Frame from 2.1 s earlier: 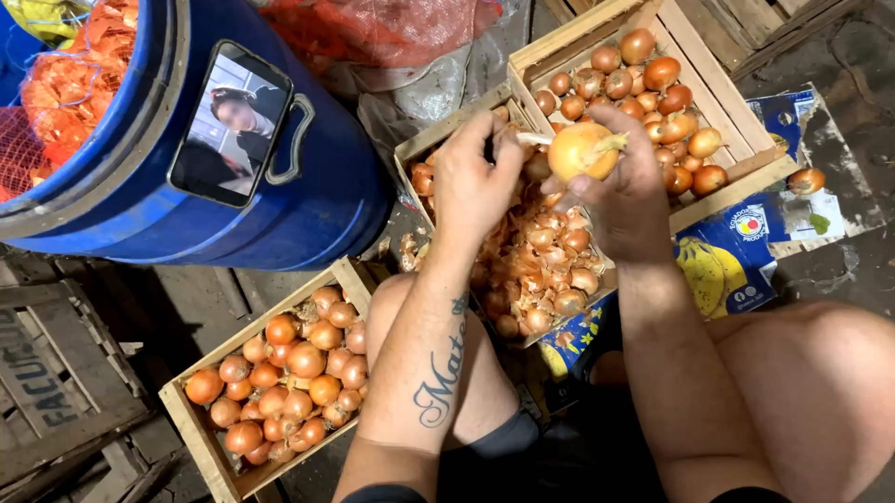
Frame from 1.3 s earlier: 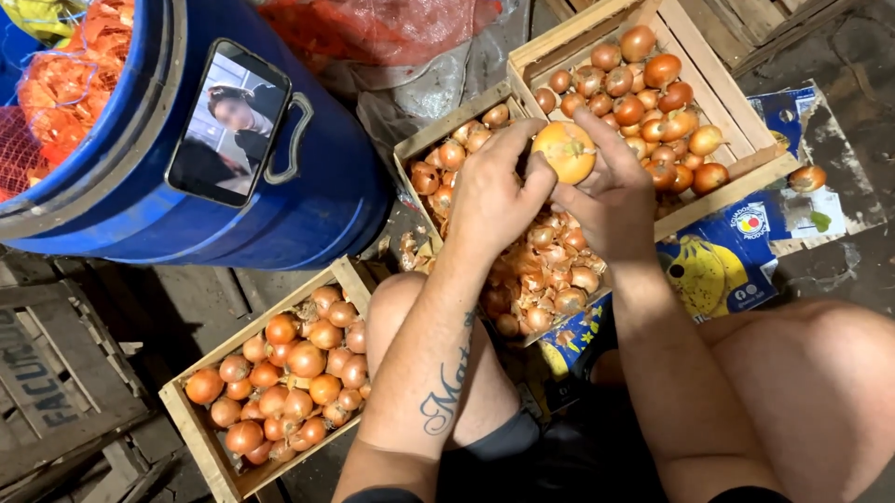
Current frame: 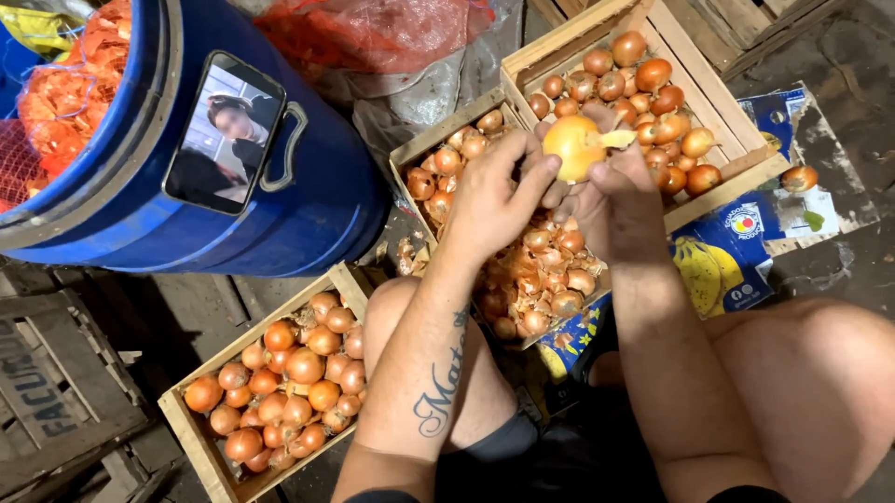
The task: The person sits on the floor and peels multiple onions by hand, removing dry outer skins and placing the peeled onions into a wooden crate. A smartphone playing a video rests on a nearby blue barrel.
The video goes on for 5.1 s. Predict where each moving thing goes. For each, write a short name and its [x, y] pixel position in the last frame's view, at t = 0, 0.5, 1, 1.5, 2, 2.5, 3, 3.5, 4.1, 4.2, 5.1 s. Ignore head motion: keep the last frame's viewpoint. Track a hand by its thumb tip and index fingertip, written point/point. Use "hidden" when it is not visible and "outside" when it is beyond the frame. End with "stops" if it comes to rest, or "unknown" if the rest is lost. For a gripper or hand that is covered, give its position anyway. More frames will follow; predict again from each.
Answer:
pale yellow onion: [573, 147] [566, 156] [568, 153] [570, 152] [577, 151] [572, 152] [568, 153] [571, 156] [570, 168] [560, 176] [575, 157]
left hand: [551, 166]/[538, 171] [525, 144]/[525, 138] [537, 165]/[543, 142] [531, 164]/[542, 137] [504, 149]/[514, 152] [546, 162]/[540, 145] [532, 159]/[534, 152] [533, 159]/[528, 161] [540, 153]/[541, 173] [535, 148]/[534, 174] [555, 164]/[557, 134]
right hand: [599, 161]/[584, 108] [583, 155]/[570, 130] [573, 152]/[587, 122] [569, 158]/[577, 122] [587, 154]/[582, 126] [567, 160]/[589, 124] [565, 162]/[588, 127] [571, 163]/[588, 126] [590, 163]/[560, 142] [570, 175]/[546, 156] [612, 130]/[567, 136]

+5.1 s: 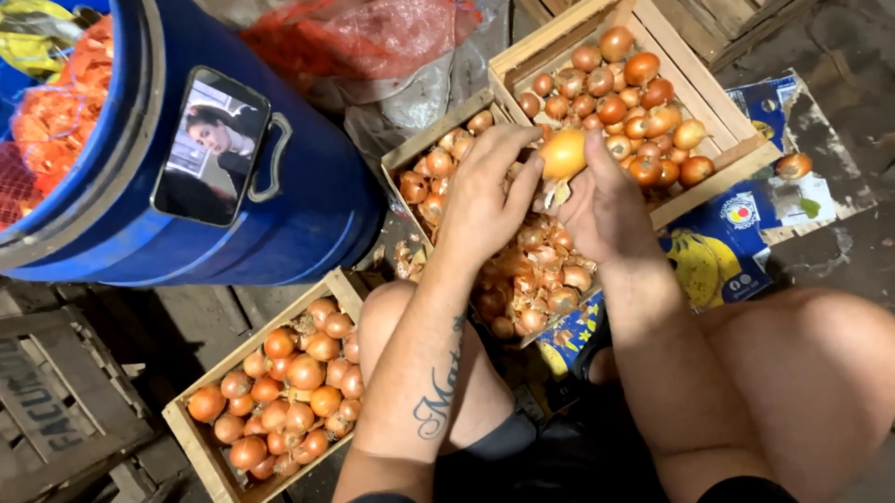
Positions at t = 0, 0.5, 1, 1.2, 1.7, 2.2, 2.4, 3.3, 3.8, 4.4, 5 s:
left hand: [541, 162]/[542, 132] [554, 182]/[548, 133] [539, 174]/[536, 163] [530, 170]/[530, 171] [510, 158]/[505, 136] [537, 161]/[544, 151] [547, 168]/[544, 150] [549, 171]/[550, 136] [525, 161]/[537, 138] [529, 161]/[536, 133] [537, 166]/[543, 136]
right hand: [598, 127]/[554, 133] [592, 139]/[547, 139] [591, 138]/[565, 132] [589, 142]/[569, 136] [614, 127]/[561, 141] [586, 139]/[568, 128] [590, 135]/[572, 126] [609, 126]/[549, 134] [593, 141]/[547, 144] [594, 142]/[551, 140] [594, 142]/[557, 138]

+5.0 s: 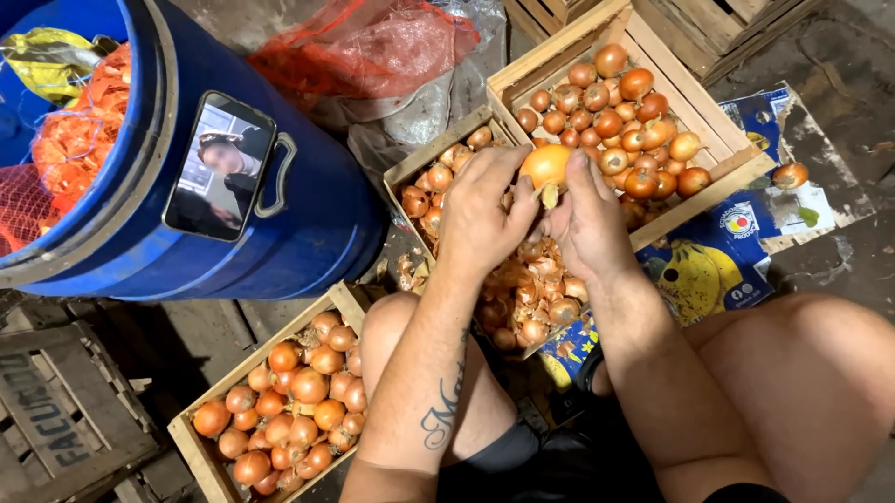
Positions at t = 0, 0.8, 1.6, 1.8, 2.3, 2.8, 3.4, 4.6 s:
pale yellow onion: [547, 168] [544, 168] [544, 170] [546, 173] [548, 173] [560, 171] [541, 199] [679, 187]
left hand: [528, 177]/[532, 149] [528, 180]/[533, 147] [524, 177]/[534, 149] [520, 172]/[536, 153] [520, 171]/[536, 153] [546, 193]/[533, 190] [489, 172]/[486, 175] [492, 216]/[477, 189]
right hand: [583, 152]/[547, 150] [583, 156]/[549, 149] [585, 154]/[548, 148] [587, 156]/[548, 154] [592, 154]/[547, 159] [610, 144]/[553, 159] [571, 185]/[548, 174] [539, 266]/[548, 249]

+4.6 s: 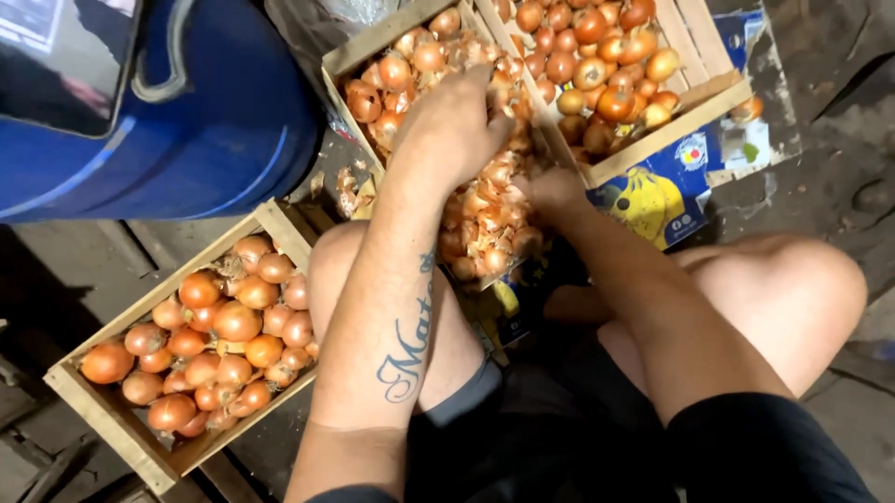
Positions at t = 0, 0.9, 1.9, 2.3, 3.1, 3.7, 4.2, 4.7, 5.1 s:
large orange-brown onion: hidden [541, 124] [594, 89] [593, 97] [603, 76] [612, 83] [607, 90] [598, 93] [598, 93]
left hand: [500, 124]/[480, 86] [531, 73]/[533, 109] [577, 108]/[596, 38] [573, 114]/[593, 52] [569, 83]/[595, 29] [560, 88]/[578, 22] [497, 60]/[509, 1] [547, 66]/[560, 24] [576, 98]/[585, 61]
right hand: [521, 190]/[530, 172] [550, 212]/[575, 70] [585, 126]/[578, 53] [585, 133]/[573, 70] [579, 131]/[590, 36] [580, 135]/[610, 43] [590, 137]/[608, 42] [599, 144]/[592, 45] [590, 146]/[588, 59]

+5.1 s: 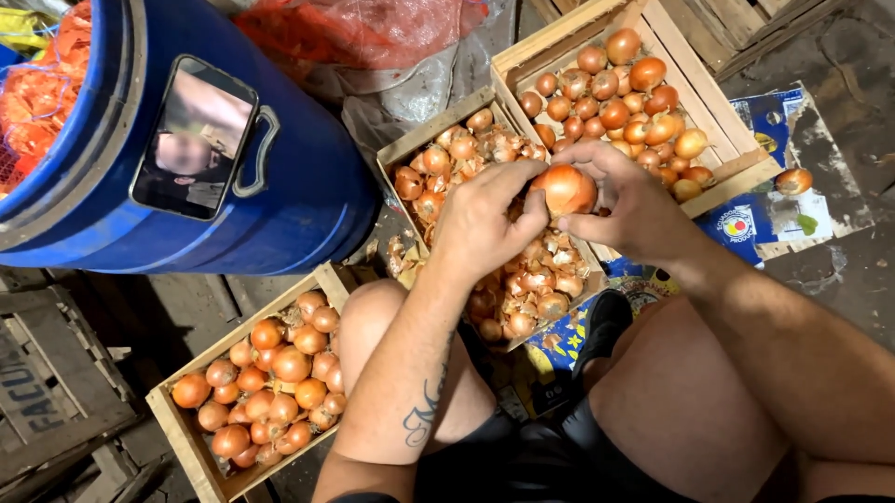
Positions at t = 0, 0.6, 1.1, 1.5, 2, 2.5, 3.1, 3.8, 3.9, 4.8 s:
left hand: [540, 196]/[545, 169] [531, 184]/[542, 169] [533, 184]/[535, 180] [507, 174]/[515, 176] [485, 164]/[482, 164] [535, 196]/[539, 176] [532, 186]/[538, 172] [555, 196]/[556, 179] [552, 195]/[552, 179] [544, 192]/[546, 183]
right hand: [567, 230]/[562, 162] [566, 224]/[565, 157] [564, 226]/[564, 157] [565, 228]/[564, 158] [586, 228]/[569, 150] [573, 232]/[559, 165] [565, 228]/[555, 162] [570, 223]/[571, 141] [568, 222]/[572, 140] [554, 226]/[563, 149]

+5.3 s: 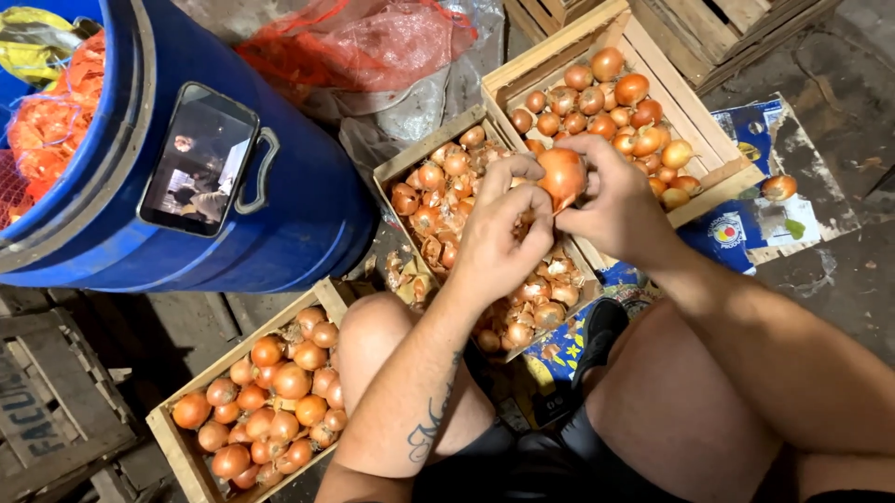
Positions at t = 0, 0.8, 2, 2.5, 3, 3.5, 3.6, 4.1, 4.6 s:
large orange-brown onion: [559, 176] [579, 174] [563, 190] [600, 158] [557, 183] [559, 189] [561, 190] [561, 197] [564, 187]
left hand: [550, 214]/[545, 220] [524, 190]/[532, 154] [537, 217]/[534, 222] [548, 257]/[544, 259] [557, 219]/[538, 155] [551, 222]/[550, 192] [549, 224]/[552, 199] [553, 227]/[554, 214] [542, 218]/[544, 215]
right hand: [551, 217]/[558, 147] [589, 187]/[575, 137] [589, 166]/[556, 154] [646, 124]/[596, 131] [588, 164]/[571, 145] [579, 176]/[578, 162] [574, 178]/[567, 158] [572, 177]/[553, 174] [582, 168]/[562, 159]

